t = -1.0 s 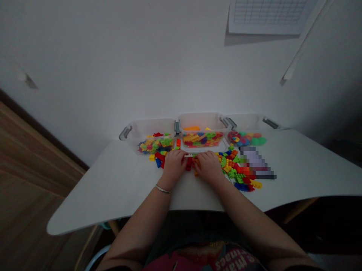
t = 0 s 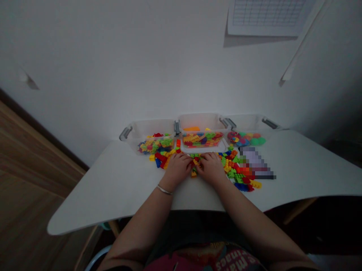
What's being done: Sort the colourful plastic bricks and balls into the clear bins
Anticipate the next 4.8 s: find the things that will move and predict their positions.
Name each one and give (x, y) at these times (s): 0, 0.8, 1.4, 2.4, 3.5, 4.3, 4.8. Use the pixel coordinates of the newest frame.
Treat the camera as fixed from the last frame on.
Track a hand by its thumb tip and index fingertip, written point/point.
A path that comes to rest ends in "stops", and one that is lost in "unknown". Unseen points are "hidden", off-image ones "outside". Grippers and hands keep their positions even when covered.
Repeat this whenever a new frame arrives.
long yellow brick: (196, 161) (196, 163) (196, 160) (204, 126) hidden hidden hidden
red brick: hidden hidden hidden hidden (197, 152) (195, 157) (215, 126)
left hand: (191, 165)/(194, 161) (192, 167)/(193, 167) (189, 164)/(192, 155) (188, 163)/(188, 157) (187, 160)/(189, 156) (187, 161)/(190, 156) (182, 161)/(184, 157)
right hand: (197, 165)/(199, 164) (199, 162)/(200, 162) (200, 164)/(200, 162) (209, 128)/(205, 127) (195, 153)/(194, 151) (194, 158)/(191, 157) (215, 129)/(212, 126)

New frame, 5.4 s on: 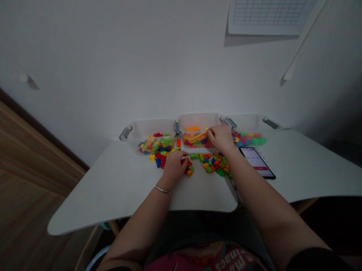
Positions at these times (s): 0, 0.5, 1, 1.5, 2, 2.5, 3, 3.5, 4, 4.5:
green brick: hidden hidden hidden hidden hidden (197, 160) (215, 134) stops
left hand: (186, 159)/(188, 157) (185, 156)/(188, 154) (184, 153)/(187, 152) (184, 155)/(187, 153) (188, 160)/(192, 157) (189, 162)/(193, 160) (189, 162)/(192, 161) (187, 163)/(190, 162) (188, 163)/(191, 163) (190, 162)/(192, 160)
right hand: (207, 131)/(208, 133) (210, 138)/(210, 129) (195, 166)/(190, 164) (197, 168)/(192, 162) (197, 166)/(192, 164) (197, 165)/(198, 163) (214, 134)/(210, 131) (217, 128)/(213, 128) (219, 126)/(215, 123) (195, 161)/(193, 157)

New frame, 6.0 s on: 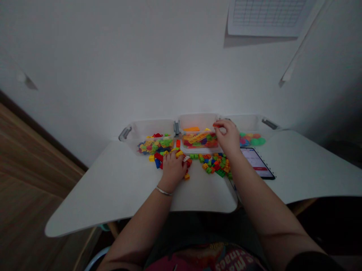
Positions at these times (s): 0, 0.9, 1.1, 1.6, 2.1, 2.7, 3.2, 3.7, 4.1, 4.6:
pile of colourful bricks: (218, 165) (218, 165) (218, 165) (218, 165) (231, 165) (228, 165) (224, 166) (224, 166) (218, 165) (214, 164)
left hand: (186, 162)/(183, 157) (185, 161)/(183, 158) (186, 161)/(184, 157) (189, 160)/(188, 154) (192, 163)/(193, 155) stops
right hand: (216, 128)/(213, 127) (217, 134)/(215, 129) (208, 151)/(208, 146) (202, 167)/(202, 155) (206, 160)/(209, 150) (209, 159)/(210, 152) (213, 158)/(213, 149) (229, 169)/(233, 161) (220, 163)/(221, 155) (218, 162)/(221, 153)

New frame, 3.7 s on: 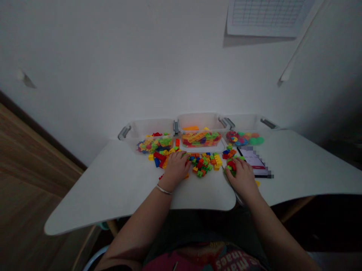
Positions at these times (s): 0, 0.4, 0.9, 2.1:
wide yellow brick: (218, 160) (218, 160) (218, 156) (205, 130)
pile of colourful bricks: (222, 164) (215, 163) (211, 163) (211, 163)
right hand: (226, 168)/(231, 160) (218, 161)/(219, 154) (216, 161)/(219, 152) (207, 128)/(206, 130)

